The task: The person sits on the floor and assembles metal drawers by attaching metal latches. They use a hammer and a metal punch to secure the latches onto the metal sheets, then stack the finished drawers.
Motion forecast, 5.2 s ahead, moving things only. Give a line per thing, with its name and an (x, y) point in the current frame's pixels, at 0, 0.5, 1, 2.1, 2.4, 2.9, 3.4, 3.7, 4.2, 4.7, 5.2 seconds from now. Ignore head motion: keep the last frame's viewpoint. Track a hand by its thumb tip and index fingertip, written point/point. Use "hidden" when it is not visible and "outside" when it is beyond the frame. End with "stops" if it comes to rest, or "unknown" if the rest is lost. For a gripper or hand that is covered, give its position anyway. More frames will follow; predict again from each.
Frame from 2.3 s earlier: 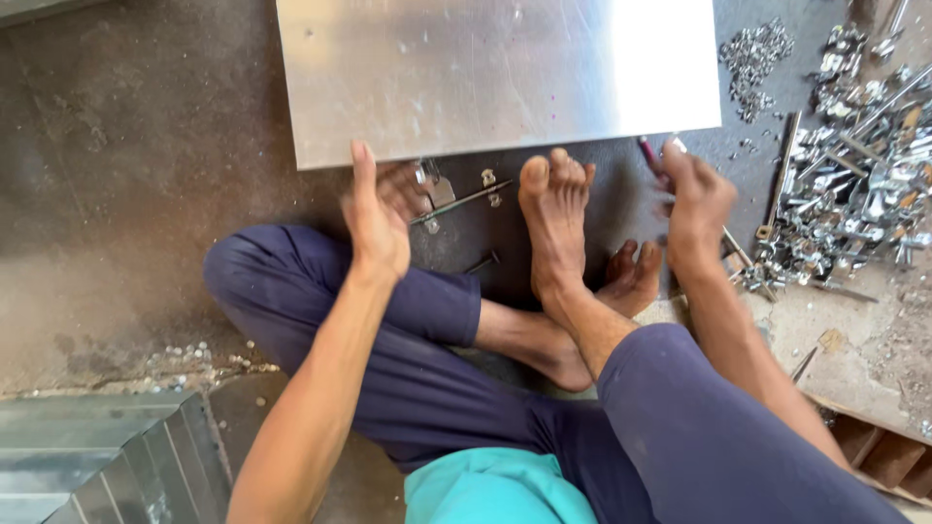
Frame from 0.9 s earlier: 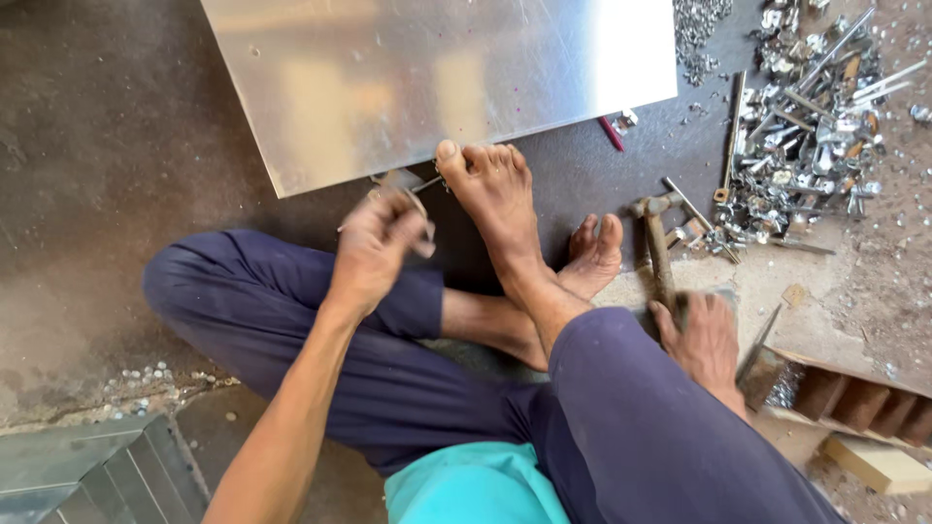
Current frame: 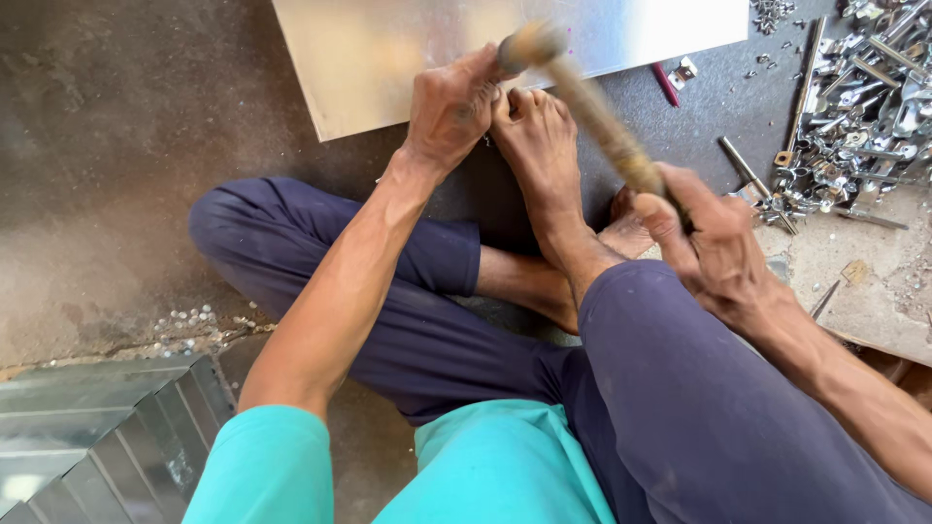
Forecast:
wooden-handled hammer: (604, 128) (668, 130) (754, 158) (691, 162) (692, 161) (705, 142) (717, 149) (796, 38) (625, 69) (618, 43) (750, 19)
round-headed metal punch: (507, 61) (501, 50) (539, 58) (574, 29) (585, 31) (586, 55) (593, 48) (322, 3) outside outside outside
left hand: (500, 68)/(504, 44) (514, 62)/(519, 39) (537, 77)/(536, 56) (574, 48)/(577, 30) (573, 48)/(572, 37) (587, 74)/(587, 58) (593, 70)/(592, 55) (338, 16)/(347, 12) (363, 0)/outside (494, 7)/outside outside
right hand: (660, 207)/(655, 200) (687, 208)/(686, 176) (707, 229)/(701, 200) (711, 191)/(707, 177) (706, 206)/(703, 191) (730, 226)/(731, 203) (726, 228)/(718, 213) (740, 77)/(769, 85) (643, 129)/(651, 116) (634, 117)/(641, 129) (692, 94)/(689, 82)

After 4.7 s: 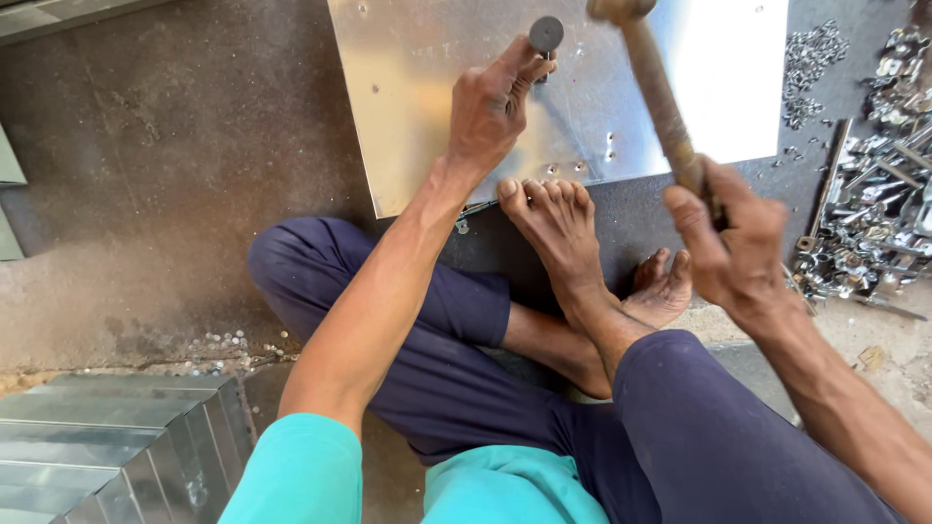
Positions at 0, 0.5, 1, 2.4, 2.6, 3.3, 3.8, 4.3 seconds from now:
wooden-handled hammer: (663, 105) (811, 112) (698, 143) (667, 153) (703, 292) (679, 269) stops
round-headed metal punch: (545, 44) (537, 32) (560, 41) (582, 52) (493, 182) (515, 289) stops
latch bolt rod with hasp: (469, 211) (469, 211) (469, 211) (469, 211) (471, 215) (485, 239) (472, 313) (472, 313)
left hand: (543, 64)/(544, 45) (543, 54)/(549, 29) (555, 55)/(558, 25) (567, 46)/(580, 34) (500, 187)/(505, 176) (468, 236)/(443, 168) (461, 253)/(460, 223) (476, 239)/(471, 212)
right hand: (679, 193)/(683, 203) (750, 196)/(744, 177) (711, 204)/(711, 190) (695, 238)/(704, 219) (717, 333)/(725, 308) (788, 160)/(796, 140) (819, 127)/(826, 128) (811, 132)/(817, 124)

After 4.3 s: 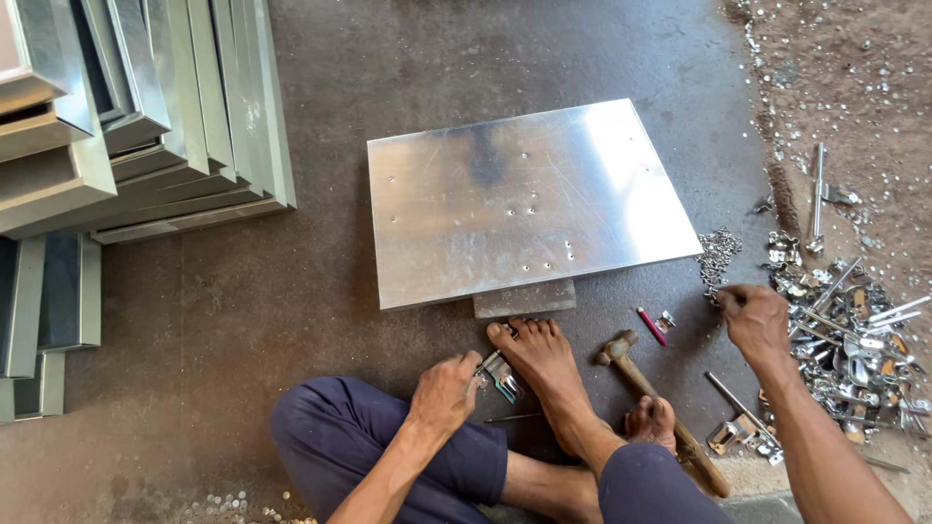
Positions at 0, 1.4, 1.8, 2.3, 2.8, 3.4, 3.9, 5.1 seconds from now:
shiny sheet-metal drawer panel: (524, 201) (524, 201) (524, 201) (524, 201) (524, 201) (524, 201) (524, 201) (515, 229)
small steel latch bracket: (478, 378) (543, 317) (543, 317) (545, 325) (545, 333) (549, 332) (542, 269) hidden
left hand: (481, 378)/(476, 356) (548, 336)/(547, 323) (545, 338)/(547, 324) (540, 344)/(541, 330) (536, 347)/(537, 334) (537, 350)/(539, 336) (527, 268)/(523, 262) (525, 274)/(534, 271)
right hand: (722, 292)/(725, 287) (561, 344)/(560, 331) (561, 341)/(563, 332) (574, 327)/(564, 312) (573, 329)/(571, 318) (559, 333)/(558, 323) (556, 263)/(557, 256) (538, 248)/(532, 251)

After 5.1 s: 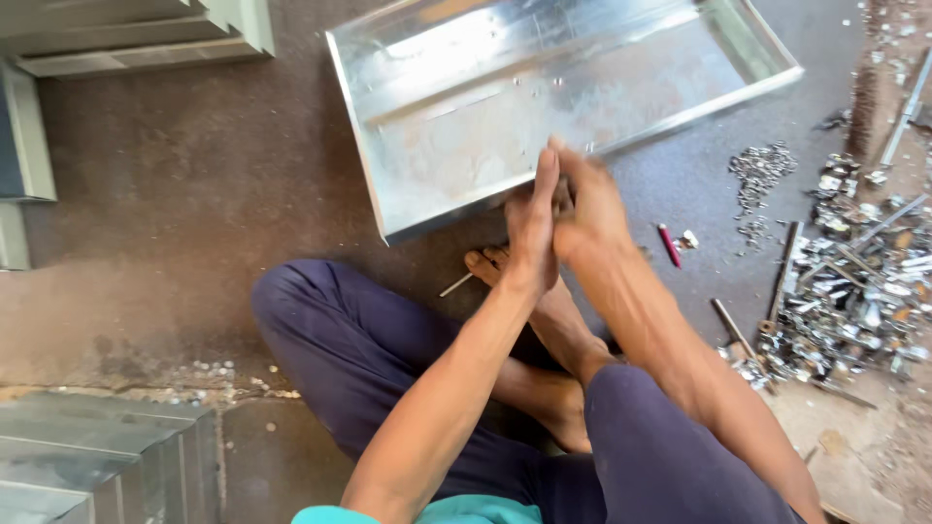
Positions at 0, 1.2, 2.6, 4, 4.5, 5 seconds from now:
shiny sheet-metal drawer panel: (546, 95) (496, 102) (514, 117) (602, 100) (613, 101) (631, 99)
wooden-handled hammer: (654, 304) (654, 304) (781, 250) (643, 213) (643, 211) (695, 256)
left hand: (547, 157)/(556, 154) (511, 186)/(513, 187) (514, 173)/(497, 142) (546, 161)/(525, 134) (544, 162)/(527, 140) (527, 159)/(521, 148)
right hand: (568, 125)/(559, 128) (630, 170)/(641, 166) (641, 259)/(637, 269) (653, 280)/(643, 284) (668, 278)/(665, 285) (678, 305)/(683, 318)

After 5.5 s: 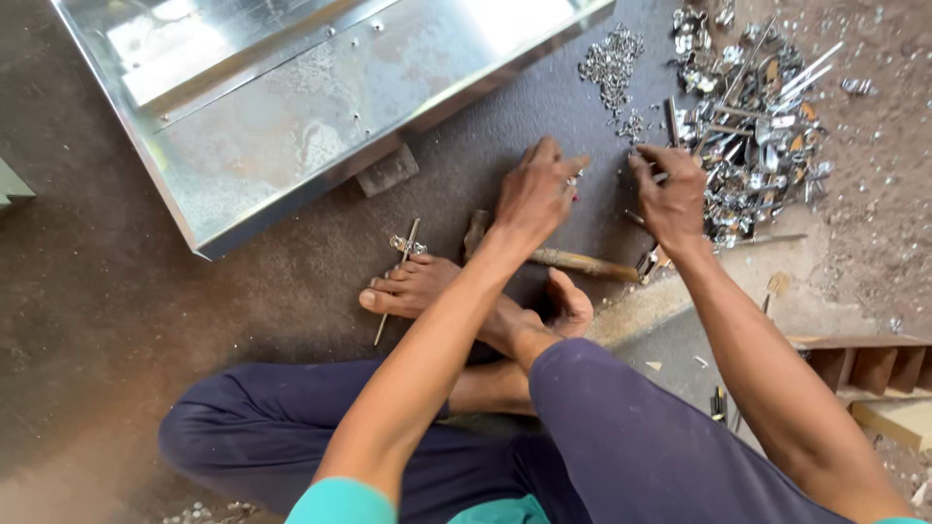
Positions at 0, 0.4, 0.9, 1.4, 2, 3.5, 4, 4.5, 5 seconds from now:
shiny sheet-metal drawer panel: (313, 87) (313, 87) (313, 87) (313, 87) (313, 87) outside (243, 23) (337, 92) (359, 111)
small steel latch catch: (577, 175) (519, 169) (504, 171) (495, 184) (494, 213) hidden (268, 40) hidden hidden
left hand: (572, 188)/(583, 166) (522, 179)/(516, 154) (502, 188)/(501, 178) (485, 203)/(490, 195) (471, 220)/(475, 209) unknown
right hand: (636, 163)/(641, 153) (632, 141)/(631, 135) (535, 179)/(539, 169) (509, 204)/(506, 191) (502, 217)/(495, 194) outside (289, 33)/(268, 44) (414, 162)/(419, 167) (460, 179)/(481, 141)

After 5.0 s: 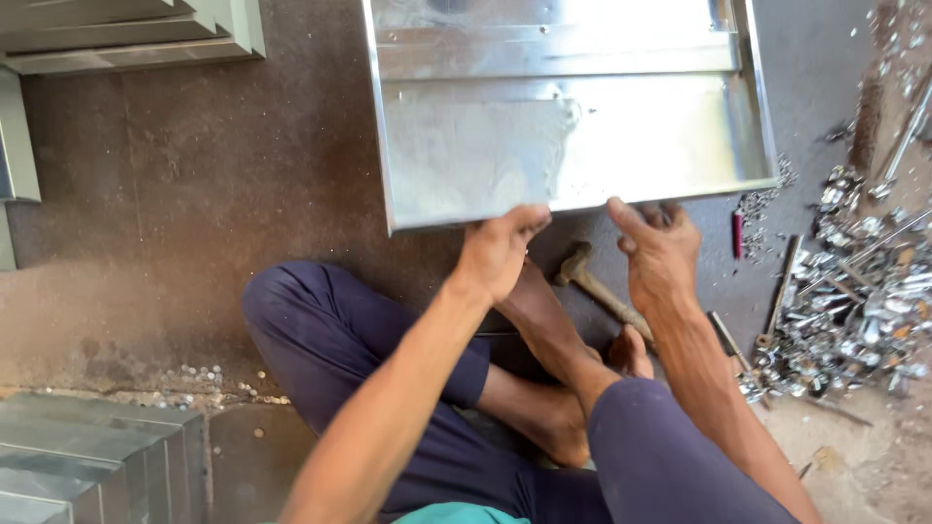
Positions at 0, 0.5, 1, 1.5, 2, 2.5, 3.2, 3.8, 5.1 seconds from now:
shiny sheet-metal drawer panel: (568, 99) (565, 100) (594, 121) (590, 128) (594, 116) (614, 88) (599, 88) (619, 94) (602, 84)
wooden-handled hammer: (612, 303) (616, 286) (614, 219) (607, 200) (792, 334) (666, 271) (672, 275) (677, 278) (673, 237)
left hand: (539, 195)/(526, 166) (535, 200)/(517, 172) (540, 193)/(524, 161) (537, 194)/(517, 158) (536, 196)/(515, 159) (557, 143)/(558, 143) (541, 152)/(536, 163) (459, 94)/(450, 118) (481, 136)/(435, 127)
right hand: (612, 197)/(641, 173) (651, 325)/(668, 301) (634, 295)/(634, 294) (641, 273)/(645, 286) (643, 298)/(653, 285) (634, 272)/(670, 237) (571, 190)/(592, 149) (686, 312)/(718, 292) (655, 304)/(668, 306)

